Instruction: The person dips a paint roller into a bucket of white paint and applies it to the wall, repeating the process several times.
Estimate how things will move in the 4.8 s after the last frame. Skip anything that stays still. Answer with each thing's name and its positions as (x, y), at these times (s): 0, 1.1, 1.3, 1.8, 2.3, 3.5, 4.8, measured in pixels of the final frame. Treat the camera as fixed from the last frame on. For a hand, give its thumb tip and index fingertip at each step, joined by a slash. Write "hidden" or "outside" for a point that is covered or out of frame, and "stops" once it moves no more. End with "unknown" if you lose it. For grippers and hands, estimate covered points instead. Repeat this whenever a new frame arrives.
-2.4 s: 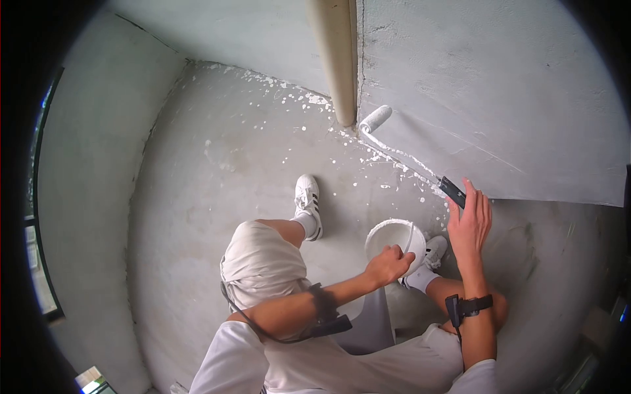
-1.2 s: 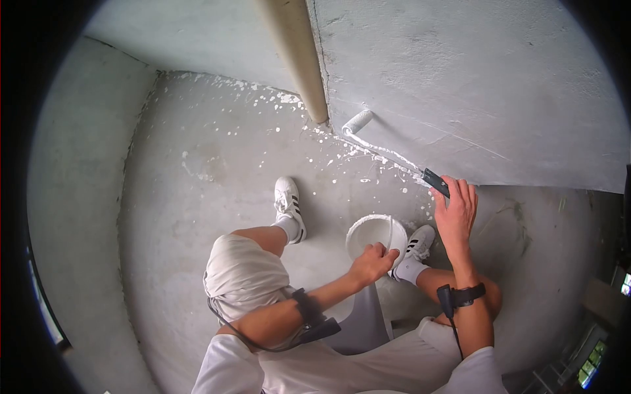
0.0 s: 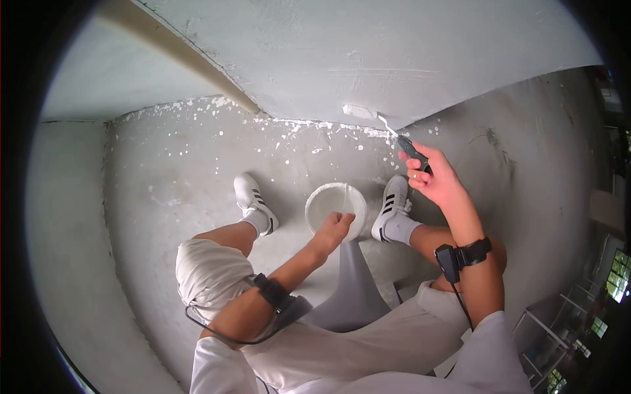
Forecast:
small paint roller with dark handle: (388, 128) (375, 123) (372, 122) (376, 124) (378, 122) (382, 128) (403, 126)
left hand: (352, 215)/(350, 218) (349, 211)/(342, 216) (347, 211)/(341, 215) (346, 212)/(340, 215) (348, 212)/(340, 218) (346, 216)/(335, 221) (345, 221)/(337, 225)
right hand: (415, 145)/(404, 157) (391, 126)/(385, 136) (388, 126)/(381, 136) (399, 130)/(392, 140) (401, 134)/(391, 144) (393, 130)/(385, 140) (438, 140)/(430, 138)

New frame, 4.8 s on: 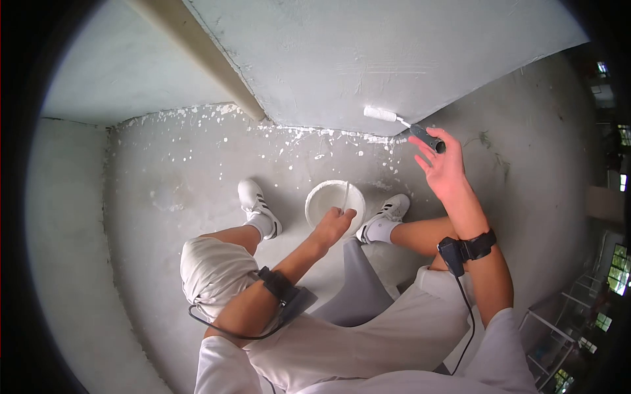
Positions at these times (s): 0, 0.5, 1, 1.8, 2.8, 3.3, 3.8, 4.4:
small paint roller with dark handle: (402, 121) (444, 111) (408, 106) (349, 118) (346, 117) (345, 126) (355, 152) (368, 138)
white paint bucket: (334, 208) (317, 209) (311, 212) (307, 212) (311, 216) stops
left hand: (352, 212)/(343, 219) (352, 202)/(345, 210) (348, 204)/(342, 210) (341, 211)/(328, 216) (346, 208)/(343, 211) (343, 217)/(344, 218) (340, 212)/(336, 220) (341, 210)/(335, 217)
right hand: (433, 130)/(426, 132) (522, 128)/(487, 127) (495, 108)/(458, 110) (379, 109)/(367, 124) (407, 145)/(388, 156) (378, 155)/(362, 165) (383, 205)/(393, 202) (410, 171)/(423, 172)

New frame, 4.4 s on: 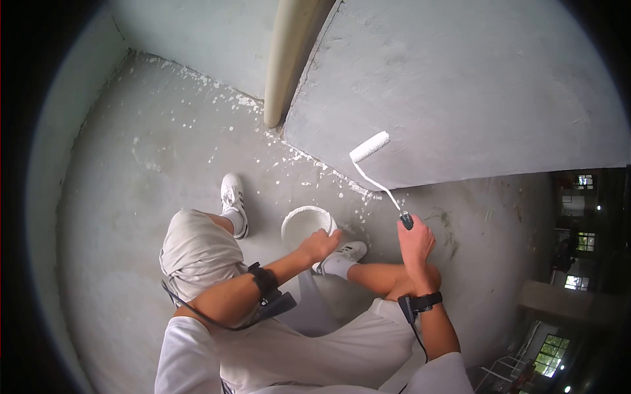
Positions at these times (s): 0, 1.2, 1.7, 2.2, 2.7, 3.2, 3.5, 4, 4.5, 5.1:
small paint roller with dark handle: (380, 185) (361, 159) (403, 179) (365, 166) (328, 142) (424, 200) (369, 175) (326, 151) (420, 201) (308, 153)
white paint bucket: (309, 231) (304, 229) (306, 229) (310, 230) (296, 221) (327, 231) (315, 236) (297, 219) (326, 234) (291, 218)
left hand: (338, 232)/(324, 237) (340, 232)/(331, 236) (344, 231)/(329, 238) (340, 231)/(328, 236) (333, 229)/(317, 233) (352, 239)/(335, 242) (347, 243)/(330, 245) (333, 232)/(316, 235) (353, 243)/(335, 243) (325, 234)/(310, 237)
right hand: (402, 219)/(410, 223) (376, 187)/(372, 205) (414, 213)/(408, 228) (377, 193)/(373, 210) (343, 163)/(343, 180) (432, 227)/(427, 242) (381, 198)/(379, 214) (338, 170)/(341, 185) (429, 224)/(428, 238) (314, 167)/(319, 179)

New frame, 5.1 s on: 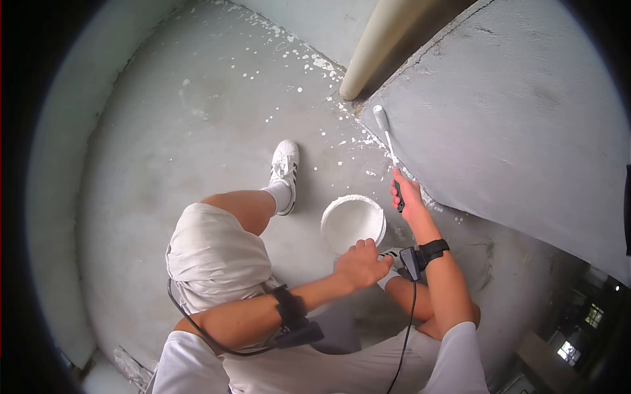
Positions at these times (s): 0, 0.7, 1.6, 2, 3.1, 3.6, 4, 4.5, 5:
small paint roller with dark handle: (391, 150) (517, 266) (440, 205) (425, 197) (574, 318) (472, 217) (402, 168) (469, 197) (578, 278)
white paint bucket: (353, 226) (382, 251) (347, 225) (357, 223) (360, 239) (348, 239) (348, 224) (367, 237) (348, 241)
left hand: (389, 259)/(368, 253) (411, 272)/(390, 258) (393, 255)/(374, 249) (400, 258)/(381, 252) (408, 271)/(394, 258) (400, 269)/(389, 260) (402, 260)/(383, 251) (409, 270)/(389, 258) (402, 268)/(386, 256)
right hand: (394, 168)/(395, 184) (519, 296)/(507, 307) (446, 220)/(445, 231) (430, 208)/(429, 217) (568, 372)/(554, 373) (493, 247)/(483, 255) (416, 178)/(413, 184) (495, 225)/(483, 228) (588, 336)/(573, 331)

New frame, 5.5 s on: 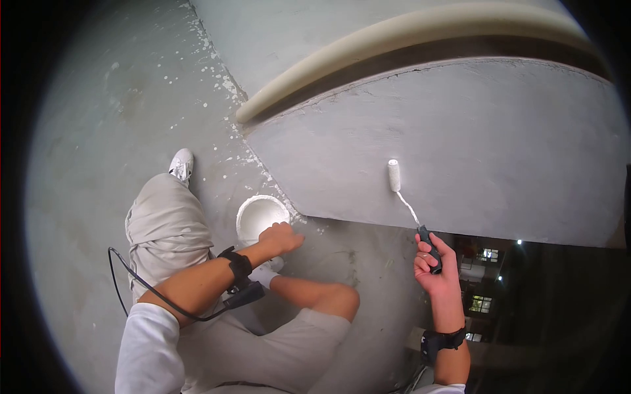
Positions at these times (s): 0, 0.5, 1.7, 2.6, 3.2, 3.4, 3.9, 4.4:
small paint roller with dark handle: (409, 208) (353, 189) (365, 198) (315, 110) (437, 204) (456, 246) (393, 243) (356, 228)
white paint bucket: (263, 221) (252, 225) (257, 222) (252, 217) (279, 222) (277, 233) (285, 228) (294, 228)
left hand: (300, 238)/(285, 235) (295, 237)/(282, 237) (302, 239)/(287, 236) (300, 231)/(287, 231) (310, 236)/(288, 230) (303, 239)/(287, 238) (294, 230)/(283, 230) (300, 225)/(289, 228)
right hand: (433, 236)/(422, 237) (374, 206)/(364, 209) (394, 222)/(381, 225) (338, 124)/(328, 124) (448, 245)/(438, 241) (453, 283)/(444, 282) (386, 263)/(378, 266) (353, 240)/(345, 241)

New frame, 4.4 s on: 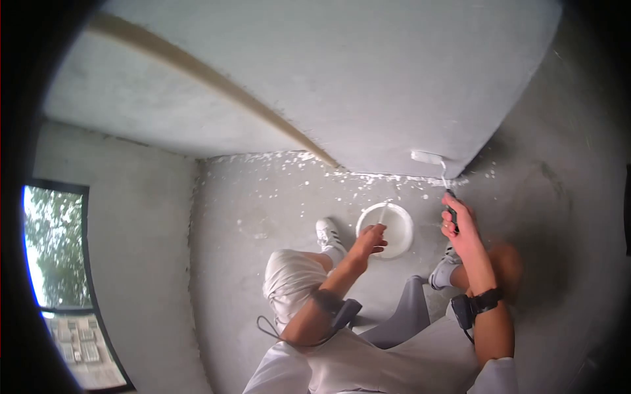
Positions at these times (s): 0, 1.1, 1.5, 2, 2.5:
white paint bucket: (385, 230) (377, 247) (388, 233) (390, 239) (393, 239)
left hand: (382, 226)/(385, 232) (386, 237)/(388, 242) (392, 233)/(392, 237) stops
right hand: (448, 196)/(445, 203) (440, 193)/(439, 203) (434, 200)/(441, 205) (433, 208)/(439, 208) (439, 225)/(444, 217)

